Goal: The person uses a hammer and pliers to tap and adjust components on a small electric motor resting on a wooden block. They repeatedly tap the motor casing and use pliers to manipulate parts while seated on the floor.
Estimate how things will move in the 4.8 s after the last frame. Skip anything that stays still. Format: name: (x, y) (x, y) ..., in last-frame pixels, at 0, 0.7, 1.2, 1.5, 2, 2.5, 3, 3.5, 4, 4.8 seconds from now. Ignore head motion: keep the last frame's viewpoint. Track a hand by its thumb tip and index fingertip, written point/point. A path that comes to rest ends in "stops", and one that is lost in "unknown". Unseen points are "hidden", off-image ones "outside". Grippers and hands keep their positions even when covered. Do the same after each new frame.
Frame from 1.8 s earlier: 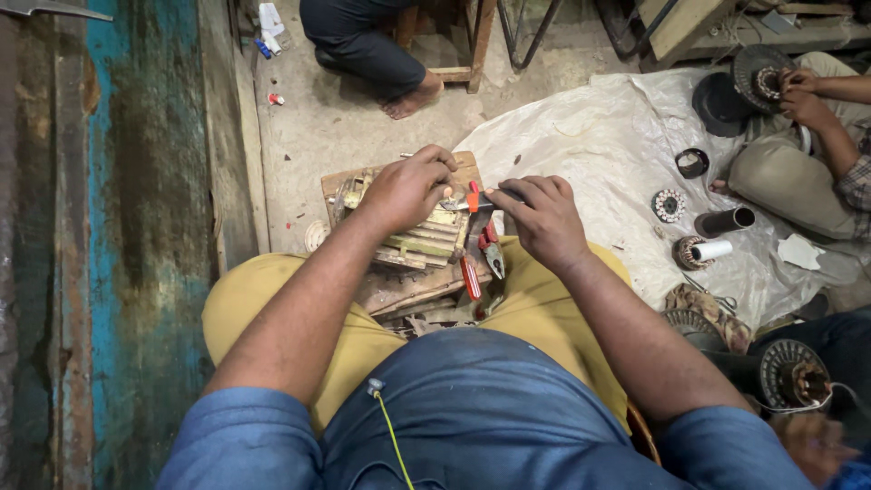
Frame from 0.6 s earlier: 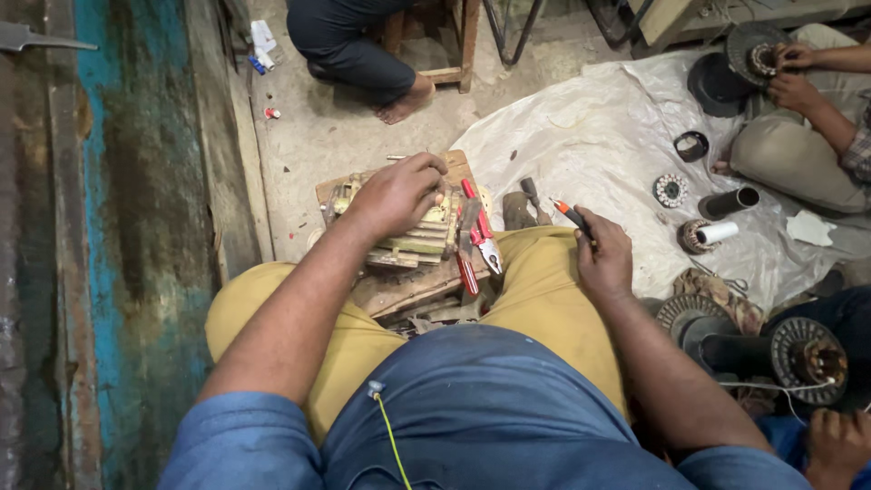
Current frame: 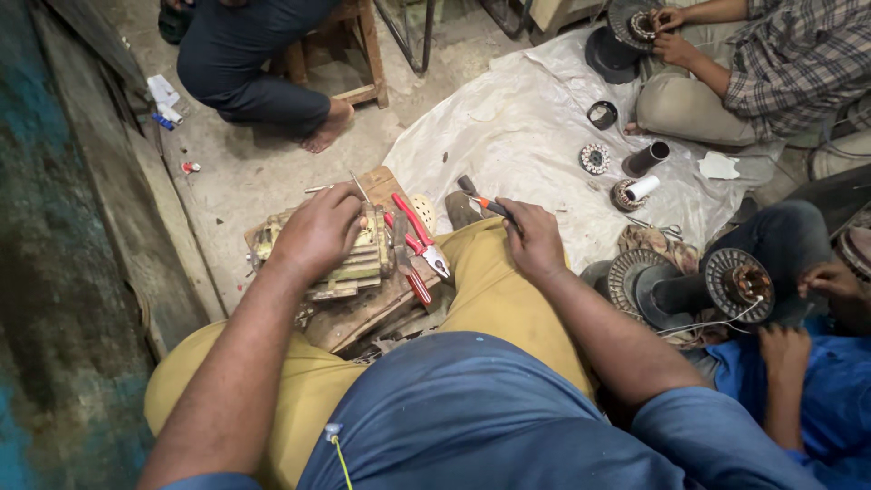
left hand: (363, 221)/(357, 210) (359, 221)/(357, 213) (346, 216)/(349, 212) (343, 214)/(334, 214) (344, 219)/(342, 213) (346, 220)/(340, 213) (352, 212)/(341, 215) (349, 219)/(334, 221) (341, 226)/(336, 219) (353, 217)/(339, 220)

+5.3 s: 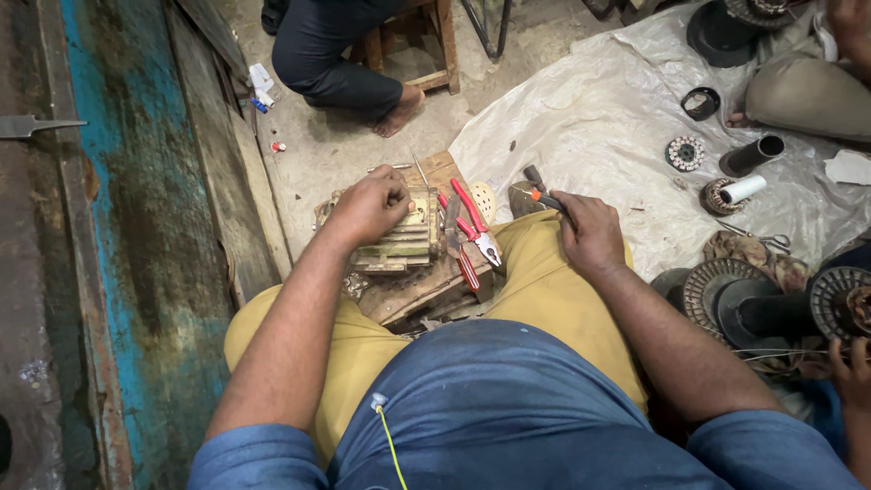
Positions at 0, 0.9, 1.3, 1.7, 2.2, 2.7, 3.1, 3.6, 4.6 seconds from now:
orange and black screwdriver: (543, 199) (541, 199) (547, 197) (555, 193) (562, 188) (555, 190) (548, 191) stops
left hand: (409, 206)/(402, 204) (399, 200)/(394, 192) (397, 175)/(393, 173) (343, 172)/(339, 173) (335, 222)/(320, 211) (411, 225)/(403, 205) (405, 219)/(403, 213) (426, 228)/(423, 223) (386, 220)/(378, 212)
right hand: (562, 220)/(555, 192) (560, 218)/(555, 194) (564, 216)/(559, 191) (571, 212)/(564, 187) (578, 206)/(576, 181) (568, 207)/(566, 184) (561, 208)/(558, 185) (559, 211)/(556, 189) (560, 216)/(557, 193)

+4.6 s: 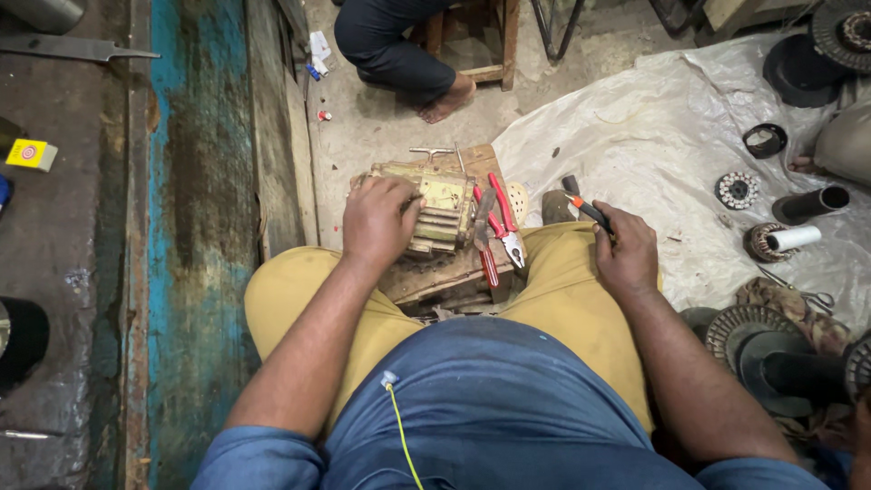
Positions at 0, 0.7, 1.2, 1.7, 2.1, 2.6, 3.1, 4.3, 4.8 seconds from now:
left hand: (422, 203)/(415, 194) (431, 201)/(421, 197) (445, 198)/(445, 187) (441, 199)/(442, 192) (438, 201)/(438, 193) (453, 192)/(453, 190) (442, 183)/(439, 186) (425, 236)/(424, 216) (440, 216)/(440, 216)

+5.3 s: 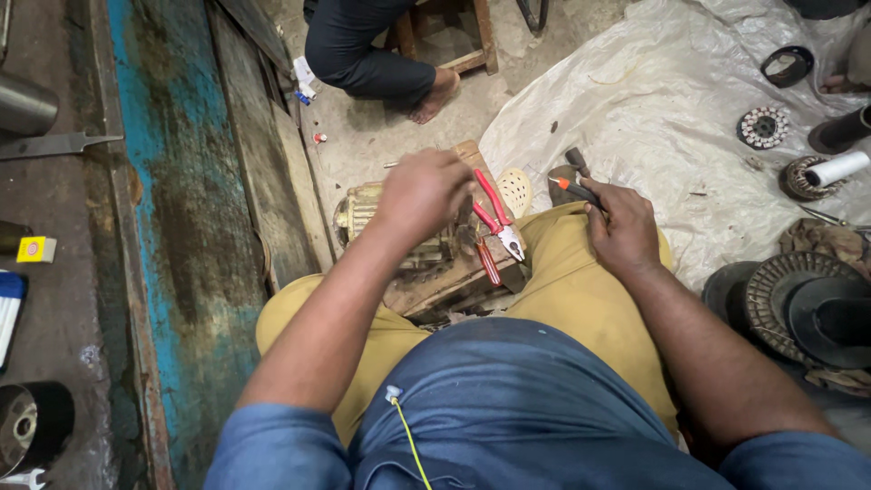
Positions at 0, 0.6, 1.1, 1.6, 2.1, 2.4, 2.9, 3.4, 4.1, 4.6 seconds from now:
orange and black screwdriver: (572, 188) (575, 187) (579, 183) (587, 181) (596, 181) (585, 187) (533, 176) (469, 186) hidden hidden
left hand: (469, 192)/(463, 181) (409, 243)/(403, 237) (398, 226)/(391, 224) (397, 225)/(392, 224) (386, 220)/(389, 214) (424, 235)/(418, 216) (409, 233)/(405, 224) (410, 244)/(407, 236) (413, 237)/(409, 229) (404, 225)/(402, 216)
right hand: (588, 208)/(585, 181) (591, 206)/(588, 180) (594, 202)/(592, 176) (602, 201)/(599, 175) (609, 198)/(605, 173) (606, 205)/(598, 180) (530, 190)/(535, 162) (468, 219)/(466, 181) (515, 241)/(516, 202) (509, 209)/(508, 219)

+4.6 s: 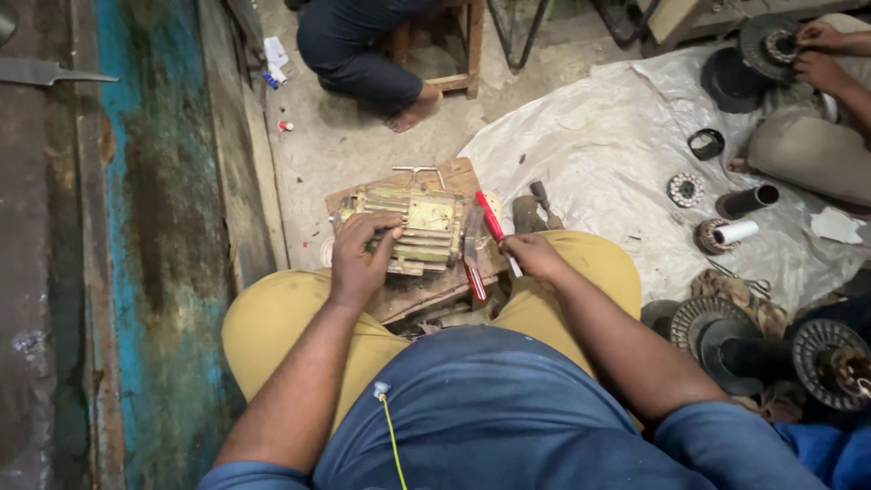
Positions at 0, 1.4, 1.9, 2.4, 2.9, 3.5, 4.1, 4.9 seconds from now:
red-handled pliers: (498, 233) (499, 279) (476, 267) (452, 250) (448, 249) stops
left hand: (397, 231)/(396, 222) (406, 223)/(401, 213) (418, 208)/(413, 198) (418, 214)/(412, 206) (419, 215)/(412, 207) stops
right hand: (491, 230)/(487, 239) (507, 306)/(510, 291) (501, 283)/(488, 286) (474, 263)/(457, 258) (467, 266)/(454, 256) (467, 265)/(459, 267) (465, 262)/(457, 267) (467, 265)/(463, 280)

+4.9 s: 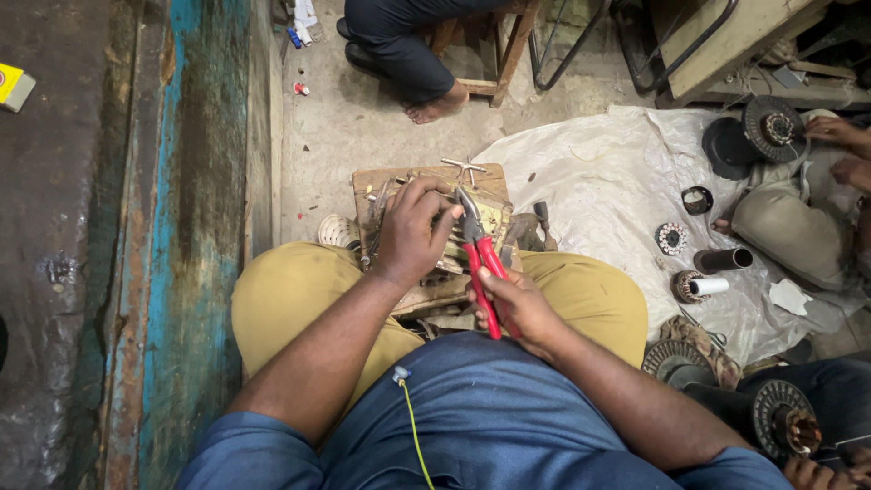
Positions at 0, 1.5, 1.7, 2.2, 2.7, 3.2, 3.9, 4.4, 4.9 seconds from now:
red-handled pliers: (480, 253) (524, 262) (524, 252) (505, 270) stops
left hand: (458, 208)/(446, 209) (346, 163)/(341, 162) (347, 164)/(344, 165) (356, 169)/(352, 167) (367, 155)/(365, 155) (370, 149)/(367, 155) (373, 154)/(371, 160) (388, 165)/(381, 168) (384, 164)/(380, 164)
right hand: (485, 272)/(478, 285) (499, 264)/(502, 253) (493, 250)/(508, 231) (496, 246)/(497, 234) (516, 179)/(517, 152) (491, 190)/(487, 173) (491, 200)/(491, 190) (489, 205)/(487, 193) (496, 181)/(502, 171)

